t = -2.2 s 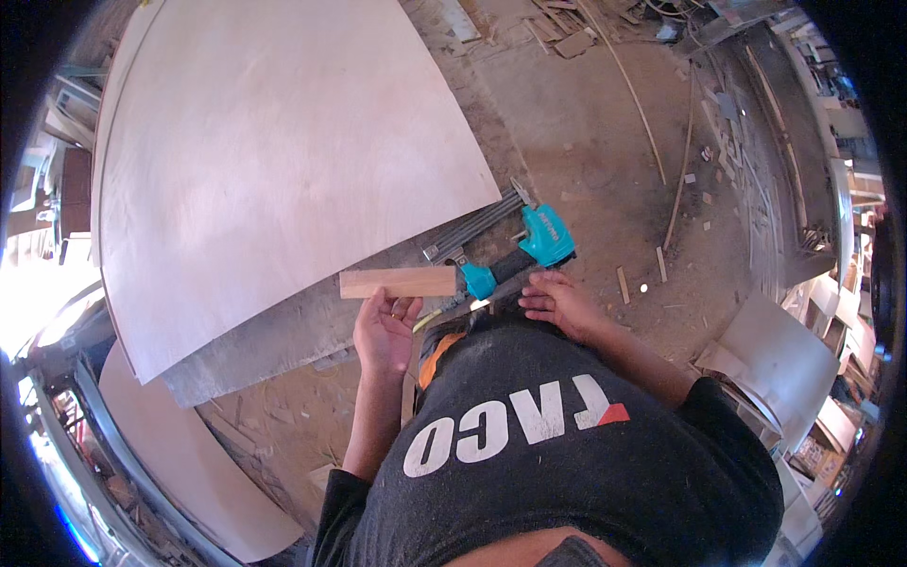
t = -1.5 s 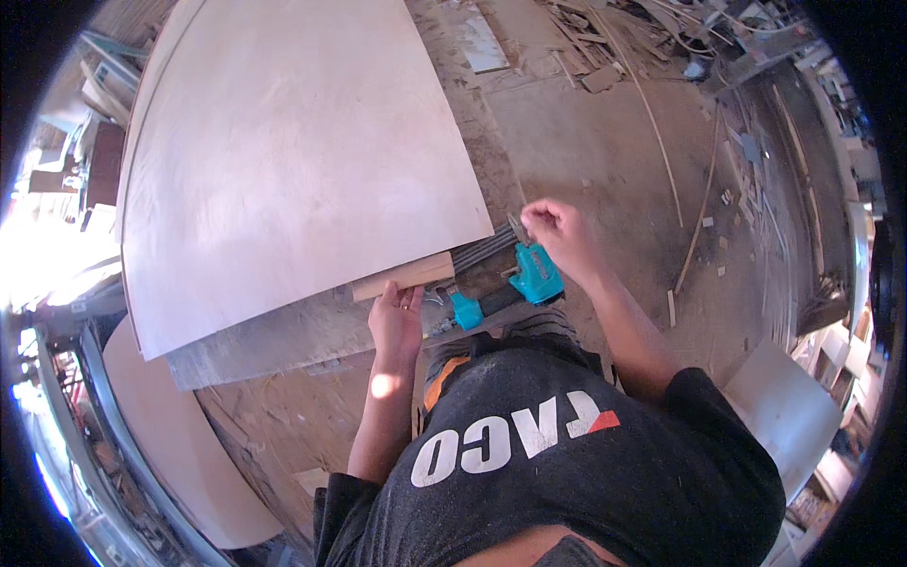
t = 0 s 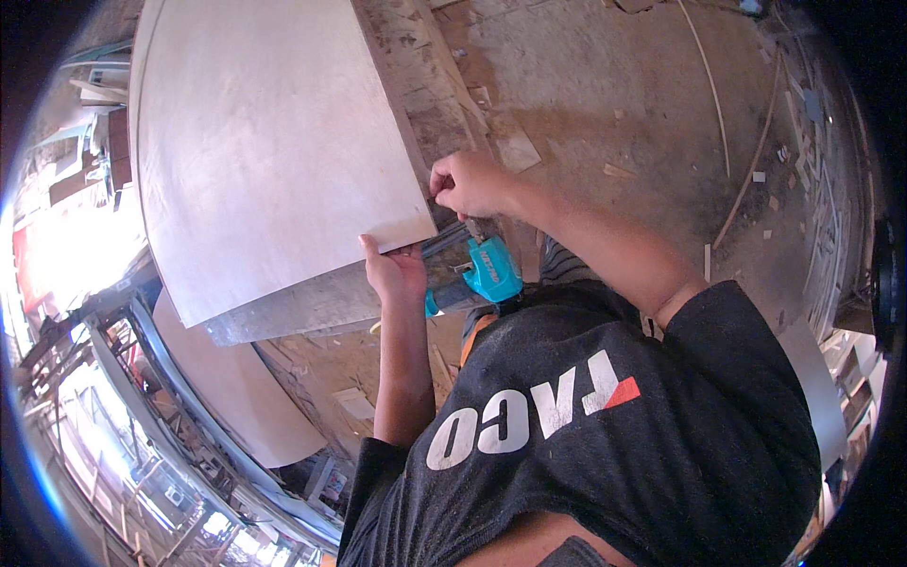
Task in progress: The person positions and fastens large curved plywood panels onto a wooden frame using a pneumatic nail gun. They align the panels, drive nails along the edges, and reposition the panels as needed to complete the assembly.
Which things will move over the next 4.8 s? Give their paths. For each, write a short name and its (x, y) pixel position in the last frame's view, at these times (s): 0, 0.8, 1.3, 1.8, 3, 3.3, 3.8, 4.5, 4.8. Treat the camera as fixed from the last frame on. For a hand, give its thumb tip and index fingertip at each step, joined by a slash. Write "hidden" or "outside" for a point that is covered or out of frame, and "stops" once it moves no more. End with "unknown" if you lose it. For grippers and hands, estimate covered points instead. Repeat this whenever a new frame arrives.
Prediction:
small flat wooden block: (405, 251) (410, 243) (413, 237) (418, 234) (445, 232) (442, 229) (435, 224) (431, 218) (430, 216)
large pale plywood panel: (272, 142) (252, 174) (243, 185) (253, 174) (204, 104) (216, 125) (253, 159) (252, 150) (238, 110)
left hand: (358, 236)/(377, 218) (332, 255)/(355, 225) (364, 237)/(386, 210) (370, 230)/(389, 214) (376, 241)/(396, 228) (369, 233)/(388, 216) (364, 232)/(386, 216) (357, 226)/(378, 213) (349, 229)/(370, 212)
right hand: (439, 196)/(438, 191) (426, 222)/(424, 212) (436, 218)/(431, 206) (442, 224)/(439, 194) (375, 140)/(404, 87) (370, 130)/(394, 80) (362, 125)/(394, 77) (380, 104)/(400, 79) (407, 123)/(424, 107)

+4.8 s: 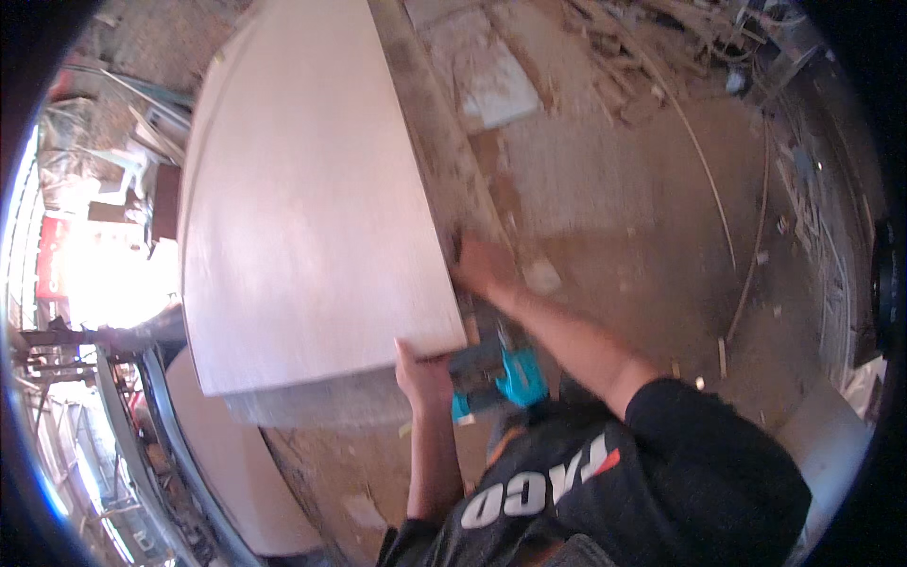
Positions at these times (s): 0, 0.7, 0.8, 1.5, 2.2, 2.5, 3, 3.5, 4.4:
small flat wooden block: (468, 335) (463, 327) (462, 329) (449, 344) (455, 345) (458, 352) (443, 348) (440, 351) (447, 349)
large pale plywood panel: (312, 215) (296, 197) (307, 231) (330, 245) (322, 246) (324, 248) (324, 245) stops
left hand: (395, 341)/(413, 329) (400, 340)/(414, 323) (397, 338)/(413, 323) (393, 338)/(410, 327) (367, 342)/(378, 335) (364, 347)/(373, 345) (379, 349)/(388, 350) (329, 352)/(339, 344) (325, 355)/(336, 344)
right hand: (450, 251)/(462, 237) (439, 251)/(445, 250) (436, 250)/(443, 247) (483, 334)/(476, 312) (485, 353)/(483, 331) (495, 350)/(491, 329) (472, 327)/(471, 316) (465, 326)/(468, 322) (464, 331)/(468, 324)

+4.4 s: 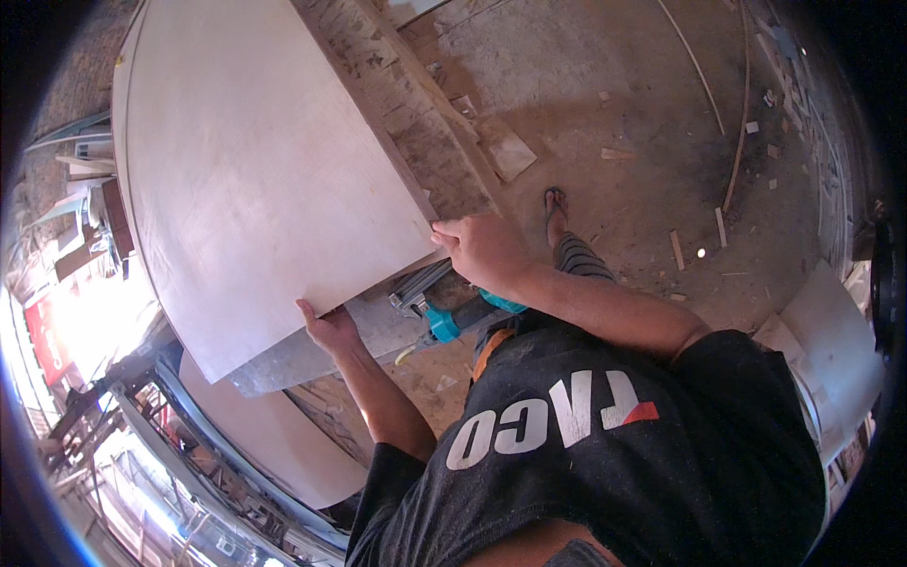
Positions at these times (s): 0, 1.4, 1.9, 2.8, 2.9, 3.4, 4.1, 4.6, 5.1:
small flat wooden block: (418, 265) (414, 267) (421, 264) (415, 254) (416, 252) (412, 258) (410, 245) (402, 254) (392, 258)
left hand: (297, 302)/(306, 285) (304, 302)/(319, 305) (431, 269)/(384, 226) (441, 240)/(446, 198) (438, 244)/(443, 201) (433, 248)/(439, 204) (410, 199)/(406, 143) (331, 297)/(308, 239) (320, 291)/(314, 233)
right hand: (433, 240)/(436, 230) (446, 243)/(443, 224) (449, 229)/(441, 220) (418, 299)/(424, 275) (406, 296)/(414, 272) (401, 275)/(409, 255) (386, 240)/(413, 228) (384, 258)/(401, 249) (398, 260)/(387, 258)

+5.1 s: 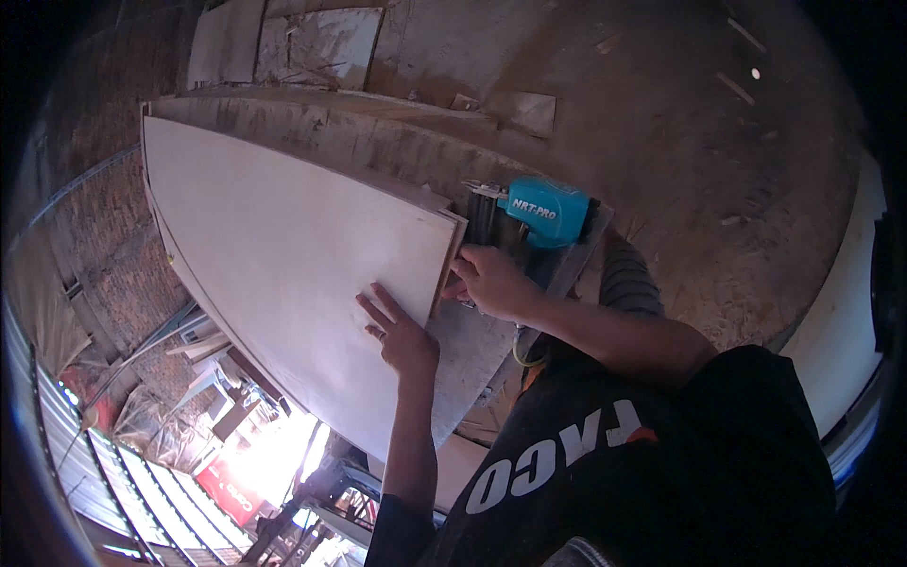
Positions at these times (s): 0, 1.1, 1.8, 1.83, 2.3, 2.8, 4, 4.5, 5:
small flat wooden block: (449, 265) (449, 264) (461, 260) (460, 259) (456, 255) (457, 262) (469, 251) (465, 253) (469, 244)
large pale plywood panel: (291, 262) (291, 262) (291, 262) (291, 262) (295, 273) (300, 279) (344, 292) (305, 269) (290, 262)
left hand: (415, 333)/(374, 285) (411, 332)/(375, 288) (410, 377)/(432, 364) (402, 377)/(428, 362) (389, 356)/(399, 345) (388, 358)/(392, 347) (398, 358)/(407, 350) (413, 311)/(382, 315) (473, 230)/(441, 183)
right hand: (453, 263)/(447, 268) (454, 252)/(441, 261) (460, 246)/(448, 254) (460, 246)/(448, 254) (459, 238)/(444, 244) (462, 242)/(448, 255) (466, 240)/(459, 258) (465, 245)/(449, 258) (463, 254)/(454, 243)

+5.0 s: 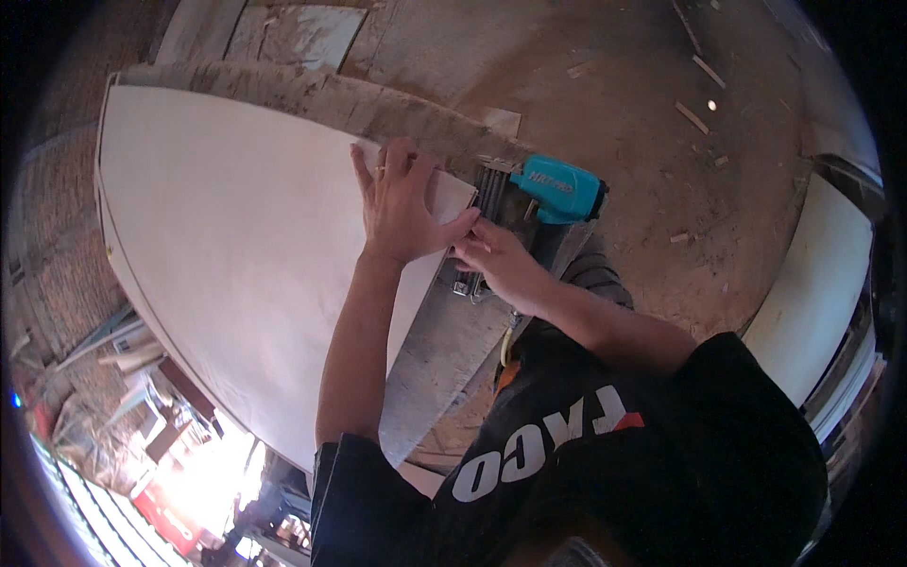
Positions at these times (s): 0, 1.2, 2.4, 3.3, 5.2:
small flat wooden block: (462, 231) (454, 244) (447, 245) (448, 248) (462, 266)
large pale plywood panel: (255, 241) (271, 221) (266, 219) (266, 215) (266, 209)
left hand: (467, 217)/(438, 165) (454, 232)/(442, 180) (453, 233)/(436, 178) (457, 235)/(442, 186) (464, 246)/(428, 181)
right hand: (456, 242)/(443, 231) (412, 276)/(417, 255) (427, 278)/(424, 270) (427, 289)/(428, 291) (491, 247)/(477, 220)

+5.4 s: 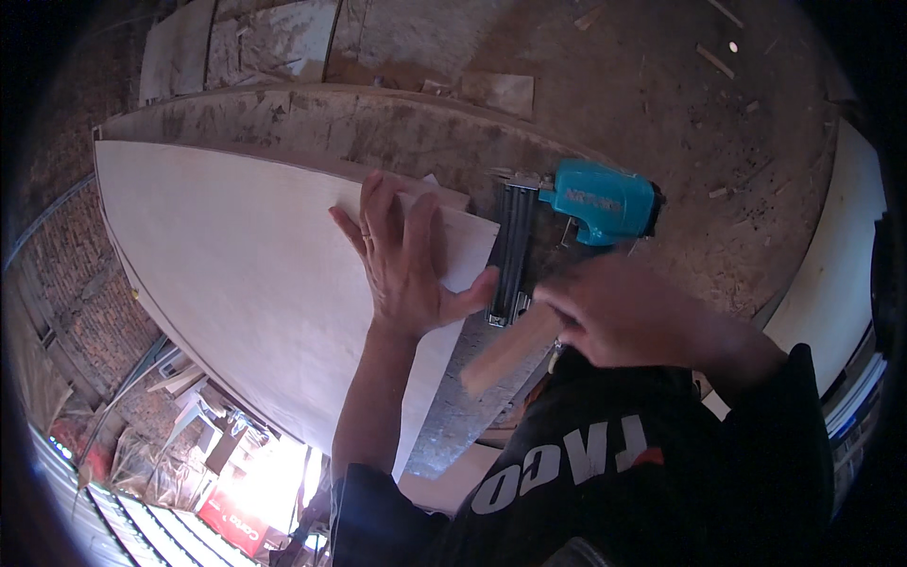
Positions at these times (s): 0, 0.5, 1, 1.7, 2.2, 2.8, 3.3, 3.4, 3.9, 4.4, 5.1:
small flat wooden block: (510, 349) (501, 370) stops
teal pneumatic nail gun: (570, 234) (570, 234) (570, 234) (570, 234) (570, 234) (570, 234) (570, 234) (570, 234) (570, 234) (571, 223) (569, 167)
large pale plywood panel: (255, 269) (252, 256) (266, 234) (262, 249) (266, 243) (263, 250) (258, 256) (257, 273) (265, 311) (258, 310) (255, 273)
left hand: (489, 265)/(433, 193) (482, 253)/(429, 198) (487, 277)/(436, 203) (482, 268)/(442, 192) (484, 274)/(447, 199) (488, 259)/(444, 205) (499, 270)/(444, 196) (490, 270)/(434, 199) (437, 189)/(424, 164) (433, 180)/(419, 159) (428, 212)/(420, 195)
right hand: (568, 337)/(550, 300) (494, 325)/(488, 292) (611, 313)/(634, 306) (464, 201)/(392, 181) (471, 210)/(396, 183) (479, 208)/(393, 184) (485, 165)/(439, 142) (511, 180)/(492, 158) (523, 362)/(527, 350) (581, 250)/(604, 221) (583, 174)/(598, 173)

